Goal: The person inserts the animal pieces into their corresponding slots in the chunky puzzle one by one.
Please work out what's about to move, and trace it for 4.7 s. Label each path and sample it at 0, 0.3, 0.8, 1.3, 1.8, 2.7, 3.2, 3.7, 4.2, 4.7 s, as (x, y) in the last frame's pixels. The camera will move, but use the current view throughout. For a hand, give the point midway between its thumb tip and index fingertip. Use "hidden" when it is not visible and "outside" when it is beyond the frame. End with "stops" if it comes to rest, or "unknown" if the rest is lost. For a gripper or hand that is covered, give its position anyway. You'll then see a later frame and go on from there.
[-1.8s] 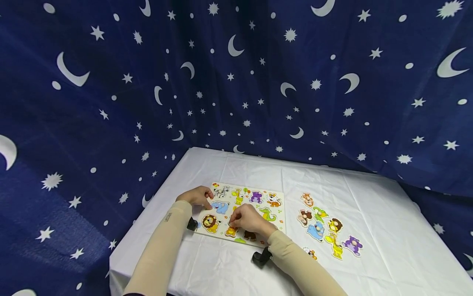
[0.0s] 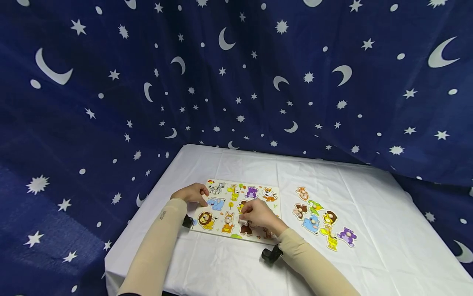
right hand: (245, 219) (258, 214) (285, 207) (302, 211) (314, 218) (319, 224) stops

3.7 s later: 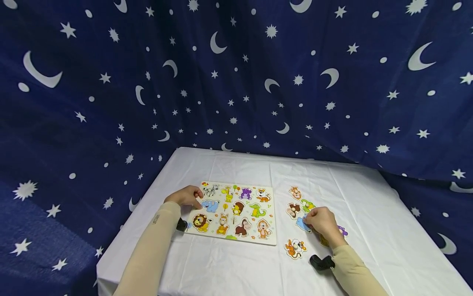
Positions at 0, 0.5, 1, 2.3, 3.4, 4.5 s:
blue elephant puzzle piece: (302, 224) (302, 224) (302, 222) (294, 222) (284, 220) (276, 219)
right hand: (313, 224) (312, 224) (311, 223) (302, 222) (292, 222) (282, 220)

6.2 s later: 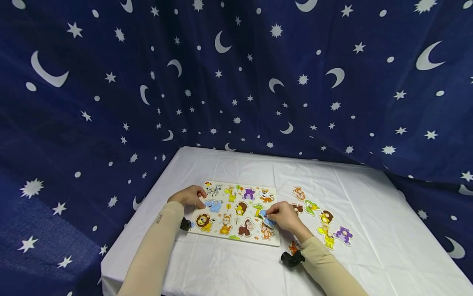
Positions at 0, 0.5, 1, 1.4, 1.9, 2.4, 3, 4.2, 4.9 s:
blue elephant puzzle piece: (267, 218) (262, 217) (258, 215) (254, 215) (250, 215) (248, 214) (242, 212) (231, 210) (224, 209)
right hand: (273, 218) (268, 217) (263, 216) (260, 215) (256, 214) (254, 214) (247, 212) (234, 209) (227, 208)

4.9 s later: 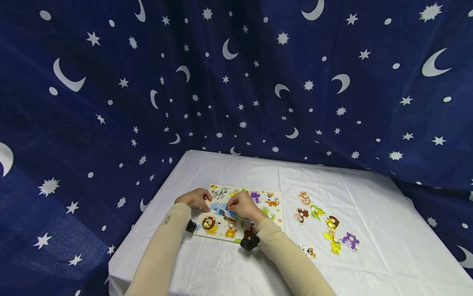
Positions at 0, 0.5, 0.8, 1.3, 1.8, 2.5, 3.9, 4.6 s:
blue elephant puzzle piece: (229, 211) (225, 209) (224, 210) (221, 209) stops
right hand: (233, 210) (229, 209) (228, 209) (225, 209) (222, 209) (220, 209) (230, 210) (246, 212)

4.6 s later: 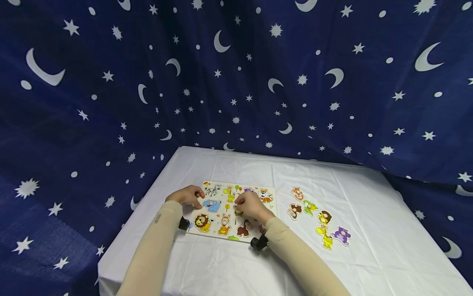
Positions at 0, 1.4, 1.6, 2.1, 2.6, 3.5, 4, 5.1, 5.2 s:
right hand: (240, 209) (270, 210) (277, 210) (289, 210) (298, 211) (300, 216) stops

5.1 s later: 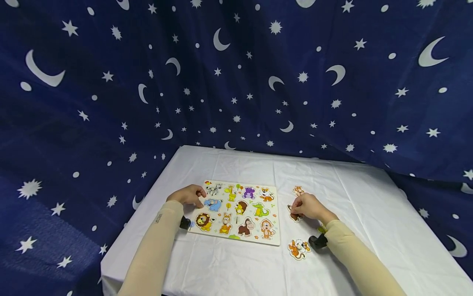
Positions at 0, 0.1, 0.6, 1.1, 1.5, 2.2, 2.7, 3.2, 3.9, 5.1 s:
brown gorilla puzzle piece: (294, 213) (294, 213) (293, 215) (292, 216) (292, 216) (288, 216) (283, 216) (279, 216) (268, 217) (257, 223)
right hand: (299, 215) (298, 215) (296, 216) (296, 218) (297, 217) (294, 215) (290, 215) (286, 216) (274, 215) (262, 221)

